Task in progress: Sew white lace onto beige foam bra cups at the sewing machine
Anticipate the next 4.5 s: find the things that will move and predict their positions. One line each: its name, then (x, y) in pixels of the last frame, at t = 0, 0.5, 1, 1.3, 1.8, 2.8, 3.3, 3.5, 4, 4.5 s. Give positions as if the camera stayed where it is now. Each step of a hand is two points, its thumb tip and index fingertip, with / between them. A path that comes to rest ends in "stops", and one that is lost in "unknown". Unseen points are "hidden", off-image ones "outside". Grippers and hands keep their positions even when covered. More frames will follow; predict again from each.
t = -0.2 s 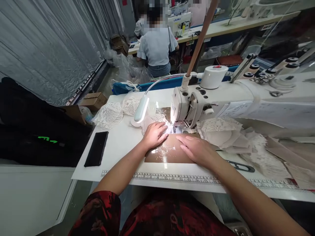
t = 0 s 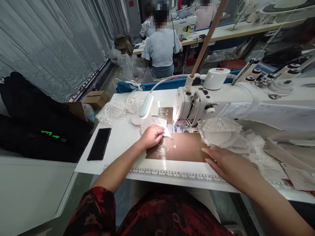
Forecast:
beige foam bra cup with white lace: (158, 126) (167, 146) (164, 149) (163, 153) (162, 155) (169, 160) (171, 161) (170, 158) (171, 159) (168, 159)
beige foam bra cup with white lace: (137, 119) (137, 119) (137, 119) (137, 119) (137, 119) (137, 119) (137, 119) (137, 119) (137, 119) (154, 132)
black thread snips: (231, 165) (221, 163) (204, 155) (192, 149) (177, 143) (176, 142) (178, 143) (178, 140) (175, 143) (172, 153)
left hand: (164, 136)/(167, 138) (167, 139)/(167, 127) (167, 138)/(166, 137) (170, 142)/(171, 142) (171, 145)/(173, 146) (166, 144)/(172, 135) unknown
right hand: (208, 157)/(202, 151) (222, 166)/(216, 159) unknown

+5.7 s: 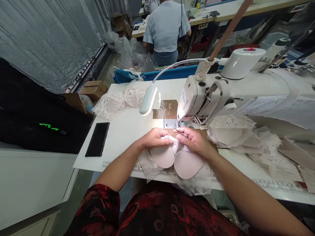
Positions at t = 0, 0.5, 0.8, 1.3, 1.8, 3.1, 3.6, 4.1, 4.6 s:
beige foam bra cup with white lace: (189, 165) (189, 165) (189, 165) (189, 165) (189, 165) (189, 165) (189, 165) (189, 165) (192, 176)
black thread snips: (182, 134) (182, 141) (181, 139) (183, 137) (180, 137) (174, 135) (178, 134) (176, 138) (212, 164)
left hand: (174, 143)/(172, 143) (174, 143)/(174, 144) (174, 143)/(173, 144) (164, 149)/(167, 143) (169, 142)/(170, 135) (175, 141)/(175, 143) (171, 139)/(169, 140) (173, 141)/(170, 144) (168, 153)/(163, 148)
right hand: (178, 136)/(172, 133) (176, 142)/(173, 140) (174, 140)/(172, 141) (174, 139)/(174, 142) (172, 139)/(174, 142) (173, 139)/(171, 134) (178, 136)/(172, 135) (174, 138)/(173, 141) (200, 166)/(202, 165)

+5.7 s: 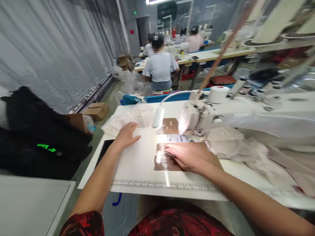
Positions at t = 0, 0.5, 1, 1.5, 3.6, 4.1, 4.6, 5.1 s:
black thread snips: (171, 155) (238, 177) (245, 170) (216, 166) (227, 170) stops
beige foam bra cup with white lace: hidden hidden (240, 143) (219, 181) (137, 142) (138, 148) stops
beige foam bra cup with white lace: hidden hidden hidden hidden hidden (195, 185) (191, 198) (184, 189)
left hand: (140, 137)/(140, 126) (223, 166)/(227, 155) (230, 143)/(228, 145) (209, 166)/(211, 159) (152, 161)/(150, 149) (167, 179)/(169, 175) (183, 200)/(184, 180) (176, 177)/(174, 185)
right hand: (173, 156)/(164, 156) (234, 174)/(226, 169) (240, 166)/(231, 158) (214, 168)/(211, 157) unknown

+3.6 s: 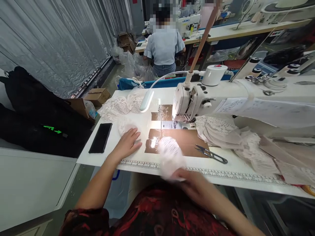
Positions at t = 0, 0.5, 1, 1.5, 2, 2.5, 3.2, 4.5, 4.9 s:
beige foam bra cup with white lace: hidden (174, 165) (168, 174) (164, 167) (167, 152) (174, 152) (161, 165) (142, 140) (162, 130)
left hand: (142, 144)/(142, 134) (153, 160)/(156, 157) (163, 177)/(168, 162) (160, 158)/(159, 166) (157, 154)/(169, 150) (153, 171)/(149, 169) (165, 167)/(165, 160) (138, 130)/(136, 130) (172, 136)/(170, 139)

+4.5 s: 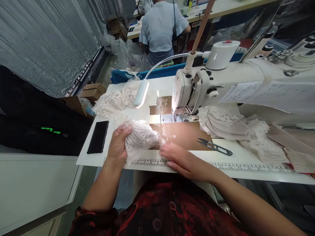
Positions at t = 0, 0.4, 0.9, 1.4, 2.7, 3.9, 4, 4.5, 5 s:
beige foam bra cup with white lace: (139, 138) (161, 125) (165, 135) (162, 123) (156, 129) (125, 126) (118, 124) stops
beige foam bra cup with white lace: hidden hidden hidden hidden hidden (212, 143) (167, 157) (173, 175) (170, 164)
left hand: (134, 127)/(133, 127) (172, 130)/(171, 133) (176, 131)/(179, 130) (174, 124)/(177, 122) (158, 142)/(158, 127) (147, 146)/(144, 131) (158, 164)/(161, 141) (167, 182)/(174, 147) (158, 166)/(156, 161)
right hand: (171, 158)/(163, 150) (185, 132)/(181, 133) (184, 133)/(177, 132) (185, 129)/(176, 126) (181, 130)/(175, 126) (190, 161)/(185, 160) (180, 166)/(177, 169) (172, 161)/(172, 162) (179, 152)/(176, 149)

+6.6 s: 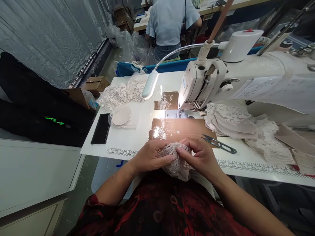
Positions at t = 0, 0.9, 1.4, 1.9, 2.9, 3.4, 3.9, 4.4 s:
beige foam bra cup with white lace: (176, 161) (180, 159) (173, 150) (166, 117) (167, 122) stops
left hand: (175, 157)/(176, 151) (177, 144)/(174, 148) (164, 129)/(162, 134) (177, 124)/(176, 128) unknown
right hand: (177, 147)/(182, 155) (178, 146)/(180, 146) (184, 137)/(181, 139) (192, 124)/(184, 125) (186, 128)/(178, 126) (187, 128)/(179, 127) (188, 129)/(180, 128) (189, 128)/(180, 124)

